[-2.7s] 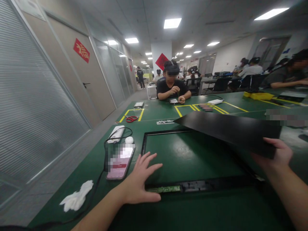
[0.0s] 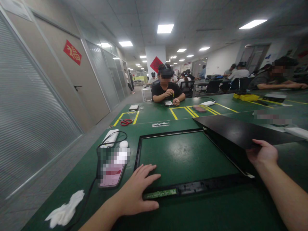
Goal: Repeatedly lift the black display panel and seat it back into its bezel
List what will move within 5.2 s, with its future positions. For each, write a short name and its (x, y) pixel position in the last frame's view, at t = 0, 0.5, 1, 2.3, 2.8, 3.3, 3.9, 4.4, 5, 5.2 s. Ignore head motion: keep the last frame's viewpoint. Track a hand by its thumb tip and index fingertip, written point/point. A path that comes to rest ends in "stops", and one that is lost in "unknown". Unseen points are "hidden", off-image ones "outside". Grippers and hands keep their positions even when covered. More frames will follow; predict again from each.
black display panel: (243, 130) (221, 128) (196, 146) (178, 151) (178, 151) (179, 152) (180, 154) stops
left hand: (156, 212)/(161, 177) (145, 166)/(142, 150) (142, 165)/(144, 149) (133, 167)/(134, 152) (136, 169)/(136, 152) (140, 169)/(138, 152) (141, 170)/(140, 154) (144, 170)/(141, 155) stops
right hand: (251, 142)/(256, 140) (251, 140)/(251, 135) (242, 143)/(236, 143) (225, 143)/(220, 141) (223, 143)/(220, 143) (225, 141)/(223, 142) (223, 142)/(222, 144) (220, 146)/(221, 147) (221, 148)/(220, 149) (221, 148)/(219, 149)

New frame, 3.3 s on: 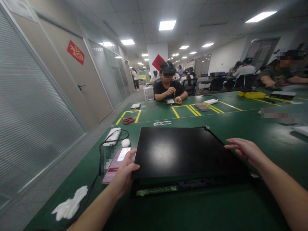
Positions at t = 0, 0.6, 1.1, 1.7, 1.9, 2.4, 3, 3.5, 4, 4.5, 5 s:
left hand: (141, 167)/(139, 150) (142, 168)/(142, 152) (145, 168)/(142, 153) (146, 170)/(144, 155) (146, 170)/(144, 154) (145, 169)/(145, 152) (148, 169)/(142, 159) (147, 168)/(146, 151) (142, 188)/(150, 173) (141, 187)/(152, 174) (143, 186)/(153, 175)
right hand: (228, 140)/(226, 141) (226, 141)/(225, 143) (223, 146)/(224, 146) stops

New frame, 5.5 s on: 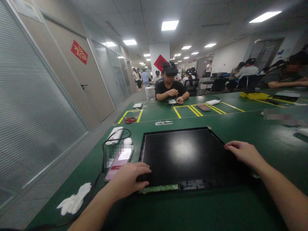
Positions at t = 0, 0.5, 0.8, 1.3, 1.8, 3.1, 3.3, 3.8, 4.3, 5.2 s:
left hand: (146, 183)/(153, 175) (143, 167)/(144, 156) (142, 165)/(144, 157) (139, 162)/(144, 152) (141, 161)/(139, 153) (144, 155)/(143, 152) (144, 155)/(145, 151) (143, 155)/(147, 150) unknown

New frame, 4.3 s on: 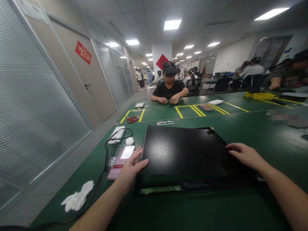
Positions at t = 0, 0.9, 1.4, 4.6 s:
black display panel: (185, 150) (186, 148) (188, 144) (255, 132)
right hand: (229, 150)/(226, 149) (228, 148)/(226, 145) (232, 140)/(231, 141) (256, 146)/(275, 149)

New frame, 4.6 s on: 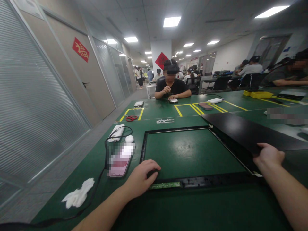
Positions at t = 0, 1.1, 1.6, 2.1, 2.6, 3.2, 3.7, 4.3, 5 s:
black display panel: (253, 130) (228, 125) (199, 140) (184, 144) (182, 146) (183, 148) (183, 150) (184, 150) (185, 151)
left hand: (156, 174)/(161, 172) (148, 155)/(148, 150) (142, 149)/(144, 145) (140, 152)/(141, 140) (143, 154)/(143, 141) (146, 157)/(143, 146) (147, 159)/(144, 149) (148, 159)/(146, 148) (150, 160)/(149, 149)
right hand: (254, 144)/(272, 147) (260, 138)/(263, 136) (250, 137)/(240, 128) (233, 143)/(225, 136) (233, 142)/(230, 136) (233, 141)/(230, 138) (232, 141)/(230, 139) (232, 141)/(230, 139) (230, 142)/(228, 140)

